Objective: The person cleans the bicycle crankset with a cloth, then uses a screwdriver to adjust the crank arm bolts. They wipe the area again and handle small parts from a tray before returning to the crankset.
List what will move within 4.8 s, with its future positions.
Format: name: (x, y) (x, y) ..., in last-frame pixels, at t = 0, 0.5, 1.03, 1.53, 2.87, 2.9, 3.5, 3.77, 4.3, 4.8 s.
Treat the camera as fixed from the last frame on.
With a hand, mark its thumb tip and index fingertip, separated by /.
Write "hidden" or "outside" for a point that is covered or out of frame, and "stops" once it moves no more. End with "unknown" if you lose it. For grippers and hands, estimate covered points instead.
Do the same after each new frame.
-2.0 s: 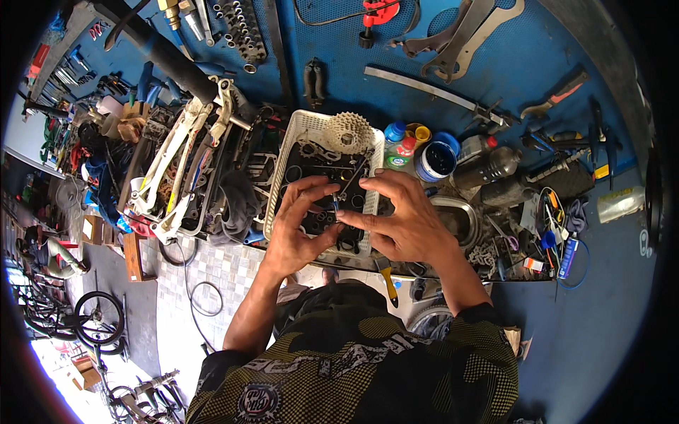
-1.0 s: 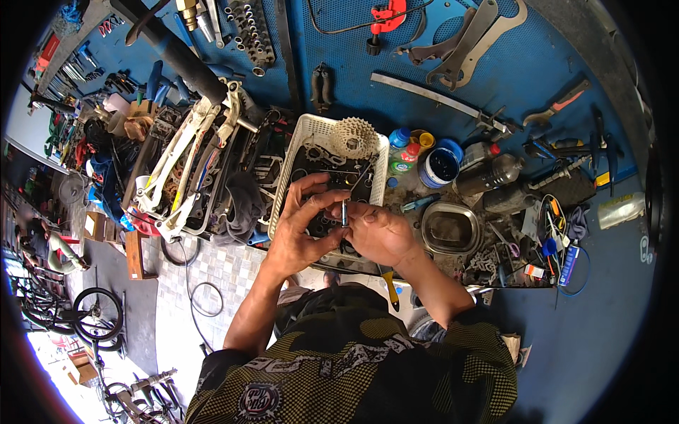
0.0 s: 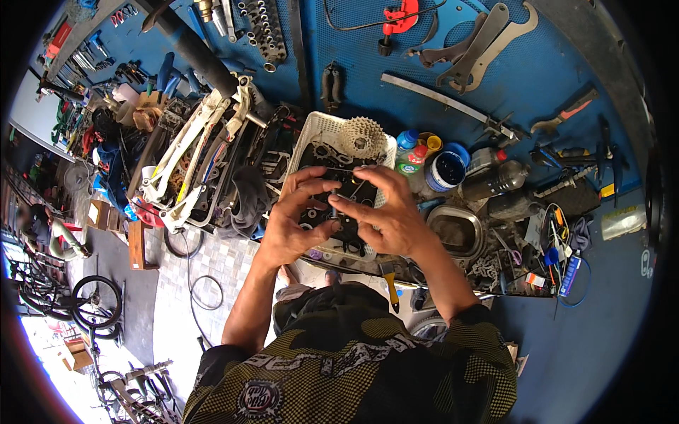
metal pivot bolt: (335, 206) (333, 204) (320, 215) (234, 263) outside outside outside stops
left hand: (336, 228)/(335, 184) (328, 222)/(332, 184) (323, 236)/(313, 200) (250, 281)/(229, 252) outside outside outside outside outside outside
right hand: (366, 220)/(334, 207) (374, 232)/(338, 198) (333, 270)/(325, 210) (274, 306)/(246, 251) outside/(185, 422) outside/(183, 422) outside stops

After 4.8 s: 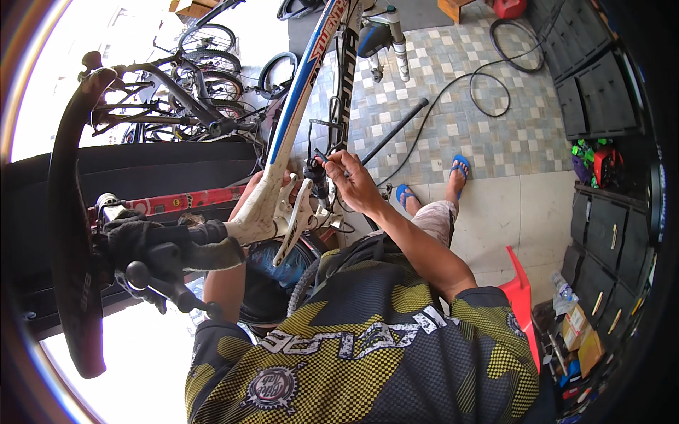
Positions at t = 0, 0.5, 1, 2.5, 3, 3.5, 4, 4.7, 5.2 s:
metal pivot bolt: (321, 155) (322, 165) (318, 175) (325, 187) (340, 182) (453, 193) (611, 268) hidden hidden
white suspension rocker link: (294, 219) (292, 220) (292, 221) (278, 220) (281, 220) (292, 207) hidden hidden hidden
left hand: (276, 174)/(285, 174) (276, 177)/(289, 170) (279, 175)/(291, 170) (295, 166)/(302, 170) (285, 168)/(294, 162) (348, 232)/(351, 228) (575, 253)/(601, 226) unknown
right hand: (326, 166)/(328, 165) (326, 173)/(325, 172) (324, 182)/(321, 177) (329, 193)/(335, 189) (345, 193)/(350, 184) (453, 209)/(456, 193) (606, 279)/(601, 267) unknown

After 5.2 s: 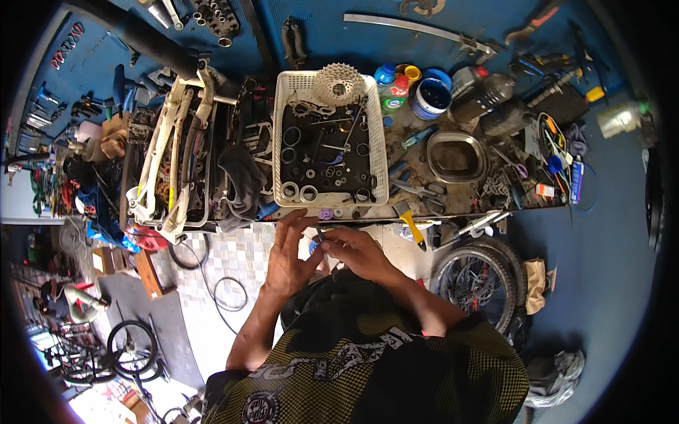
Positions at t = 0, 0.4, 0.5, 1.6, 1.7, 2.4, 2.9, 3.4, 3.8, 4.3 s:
metal pivot bolt: (319, 234) (302, 208) (299, 208) (319, 203) (323, 203) (322, 199) (283, 242) (253, 402) outside outside
small metal washer: hidden hidden hidden hidden (322, 172) (316, 187) (272, 233) (241, 402) outside outside
left hand: (319, 247)/(314, 220) (309, 220)/(294, 194) (307, 220)/(290, 194) (326, 217)/(309, 189) (330, 217)/(313, 189) (328, 215)/(316, 194) (300, 253)/(262, 234) (269, 397)/(236, 404) outside outside
right hand: (324, 247)/(318, 240) (378, 156)/(377, 149) (368, 155)/(366, 149) (338, 173)/(336, 169) (332, 175)/(328, 173) (325, 187)/(317, 180) (291, 238)/(273, 228) (262, 401)/(239, 401) outside outside

